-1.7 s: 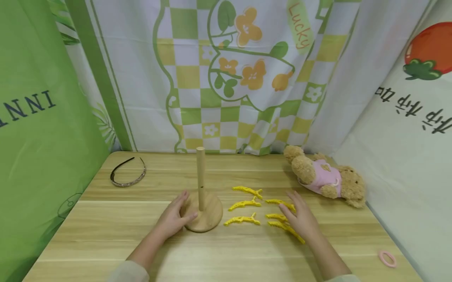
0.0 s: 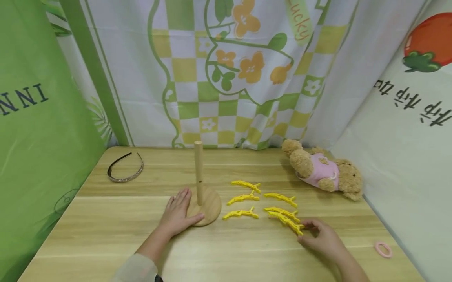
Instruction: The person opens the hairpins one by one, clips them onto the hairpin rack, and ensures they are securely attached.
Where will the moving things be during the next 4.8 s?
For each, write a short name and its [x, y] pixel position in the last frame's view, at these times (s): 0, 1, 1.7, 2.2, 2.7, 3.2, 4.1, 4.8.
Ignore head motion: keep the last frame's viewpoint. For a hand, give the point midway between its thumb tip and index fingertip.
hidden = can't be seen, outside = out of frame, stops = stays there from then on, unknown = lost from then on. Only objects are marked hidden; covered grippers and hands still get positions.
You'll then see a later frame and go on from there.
yellow hair clip: [287, 221] [229, 187] [205, 193] [203, 196] stops
right hand: [300, 227] [243, 189] [220, 192] [218, 193] [221, 192] [259, 196] [295, 212] [293, 215]

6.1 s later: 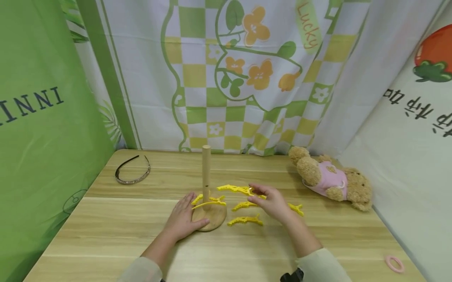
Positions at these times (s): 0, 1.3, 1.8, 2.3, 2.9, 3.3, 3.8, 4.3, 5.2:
yellow hair clip: [236, 189] [211, 195] stops
yellow hair clip: [294, 208] [294, 208] [294, 208] [294, 208] [294, 208] [294, 208] [294, 208] [289, 205] [267, 189]
right hand: [251, 191] [222, 193] [222, 194] [230, 192] [266, 196] [291, 202] [299, 206] [300, 206] [279, 190]

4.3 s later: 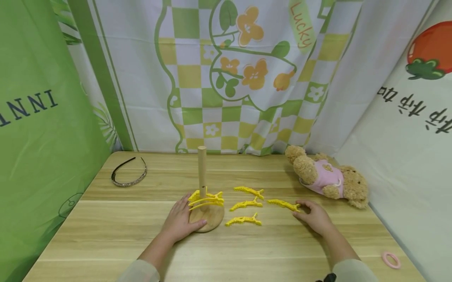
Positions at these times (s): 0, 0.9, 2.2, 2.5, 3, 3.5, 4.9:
yellow hair clip: [284, 204] [262, 189] [208, 188] [207, 190] [207, 193] stops
right hand: [297, 205] [275, 189] [222, 189] [219, 190] [219, 191] [223, 190] [255, 215]

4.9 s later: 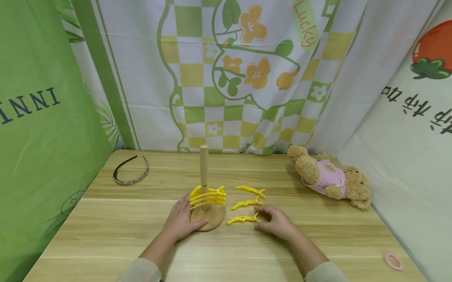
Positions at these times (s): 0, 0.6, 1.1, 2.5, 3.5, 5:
yellow hair clip: [244, 219] [245, 218] [249, 204] [210, 185] [208, 189] [208, 189]
right hand: [257, 215] [257, 217] [262, 206] [227, 186] [223, 184] [257, 199]

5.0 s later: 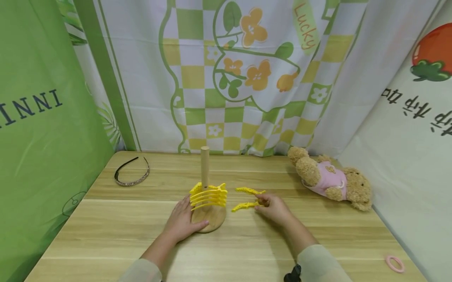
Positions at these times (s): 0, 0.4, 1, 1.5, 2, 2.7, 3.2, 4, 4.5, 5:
yellow hair clip: [246, 205] [247, 207] [249, 207] [250, 192] [238, 178] [212, 179] [210, 184] stops
right hand: [257, 201] [260, 206] [263, 208] [263, 196] [253, 179] [229, 180] [224, 183] [227, 180] [253, 179] [262, 189]

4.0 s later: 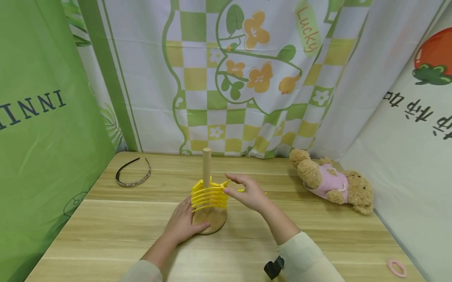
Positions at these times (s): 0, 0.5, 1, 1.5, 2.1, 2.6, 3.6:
yellow hair clip: [242, 190] [242, 190] [242, 190] [253, 193] [255, 190] [247, 176] [214, 177]
right hand: [228, 182] [254, 181] [263, 191] [264, 195] [267, 191] [261, 177] [231, 178]

